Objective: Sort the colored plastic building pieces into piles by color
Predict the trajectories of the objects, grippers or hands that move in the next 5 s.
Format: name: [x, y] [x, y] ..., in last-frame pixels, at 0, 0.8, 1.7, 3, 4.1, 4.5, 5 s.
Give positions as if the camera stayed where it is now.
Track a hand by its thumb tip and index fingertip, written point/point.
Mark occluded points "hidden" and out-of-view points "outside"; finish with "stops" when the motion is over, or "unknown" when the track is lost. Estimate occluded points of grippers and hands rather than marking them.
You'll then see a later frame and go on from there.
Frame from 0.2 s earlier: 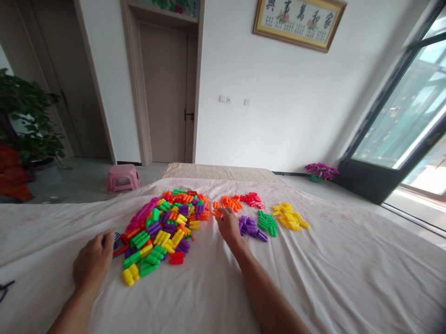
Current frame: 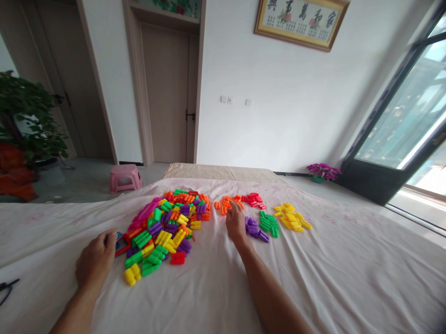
purple building piece: [185, 246] [185, 244] hidden [249, 246] stops
red building piece: [178, 259] [178, 259] [178, 259] [232, 207] hidden hidden hidden
yellow building piece: [196, 225] [196, 225] [196, 225] [196, 225] [200, 230] [201, 232] [276, 208]
right hand: [229, 212]/[226, 202] [189, 245]/[191, 244] [253, 218]/[248, 215] [231, 210]/[231, 208] [197, 230]/[190, 224] [203, 234]/[201, 230] [276, 210]/[274, 206]

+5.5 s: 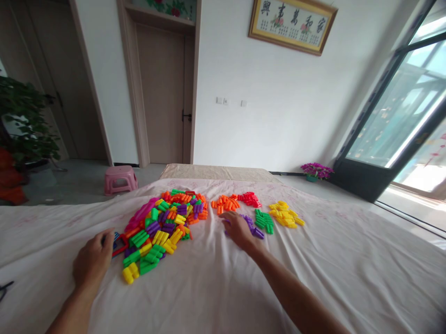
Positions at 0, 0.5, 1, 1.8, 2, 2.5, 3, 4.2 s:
yellow building piece: [176, 237] [174, 239] [202, 223] [274, 209] hidden hidden hidden hidden
orange building piece: hidden hidden [185, 239] [185, 239] [185, 239] [184, 237] [210, 215] hidden
right hand: [226, 222]/[219, 217] [177, 241]/[172, 240] [203, 228]/[199, 224] [276, 212]/[273, 205] [243, 219]/[235, 214] [186, 239]/[184, 235] [210, 217]/[211, 217] [188, 243]/[186, 236]

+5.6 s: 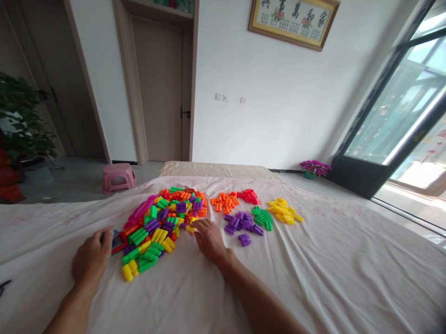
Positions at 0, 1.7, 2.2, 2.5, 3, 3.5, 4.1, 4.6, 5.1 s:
thin yellow building piece: hidden [200, 225] [190, 232] [211, 213] [276, 210] hidden hidden hidden hidden
purple building piece: hidden [191, 227] [179, 241] [183, 248] [183, 248] [183, 248] [185, 248] [230, 217] hidden
left hand: [110, 230]/[109, 231] [169, 240]/[171, 236] [172, 240]/[174, 239] [160, 234]/[163, 227] [113, 230]/[110, 228] stops
right hand: [196, 232]/[189, 226] [201, 223]/[200, 223] [194, 230]/[191, 229] [214, 215]/[214, 212] [276, 208]/[278, 205] [264, 209]/[262, 204] [184, 257]/[181, 248] [229, 222]/[229, 217] [220, 229]/[211, 228]

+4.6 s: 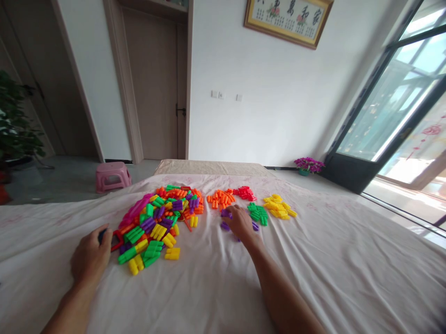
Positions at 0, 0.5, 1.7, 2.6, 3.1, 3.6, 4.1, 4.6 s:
yellow building piece: [172, 253] [172, 253] [217, 208] hidden hidden hidden hidden hidden
yellow building piece: [194, 221] [194, 221] [194, 221] [194, 221] [193, 220] [240, 206] [273, 201] hidden
right hand: [225, 218]/[225, 214] [216, 226]/[207, 224] [217, 215]/[217, 209] [232, 212]/[227, 208] [192, 226]/[196, 219] [238, 211]/[240, 203] [270, 204]/[274, 198] [186, 237]/[184, 229]

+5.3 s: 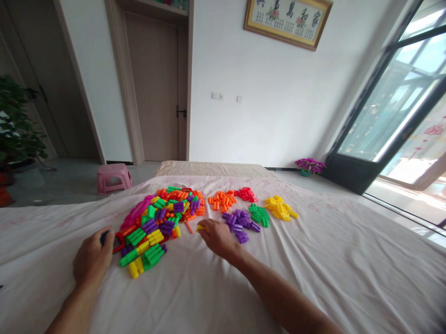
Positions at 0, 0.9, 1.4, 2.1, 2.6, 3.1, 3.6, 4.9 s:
small yellow building piece: [177, 232] [177, 232] [178, 231] [199, 226] [258, 205] [265, 203] hidden hidden
green building piece: [153, 252] [153, 252] [153, 252] [153, 252] [153, 252] [153, 252] [153, 252] [261, 215]
right hand: [200, 230]/[197, 229] [237, 212]/[231, 210] [171, 237]/[177, 230] [198, 227]/[194, 223] [254, 204]/[254, 198] [263, 204]/[262, 196] [175, 246]/[169, 239] [264, 210]/[261, 209]

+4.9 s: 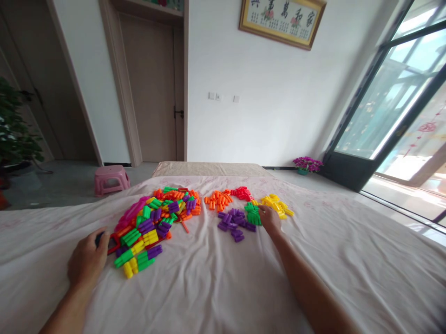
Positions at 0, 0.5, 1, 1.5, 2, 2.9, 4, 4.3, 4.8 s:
purple building piece: [155, 251] [155, 251] [155, 251] [155, 251] [161, 248] [205, 213] hidden hidden hidden
green building piece: [144, 261] [144, 261] [144, 261] [144, 261] [144, 261] [144, 261] [161, 249] [167, 243] [248, 208]
left hand: [106, 231]/[104, 230] [105, 231]/[104, 231] [105, 232]/[103, 231] [106, 231]/[105, 229] [114, 232]/[113, 223] [157, 242]/[157, 239] [100, 233]/[100, 236] stops

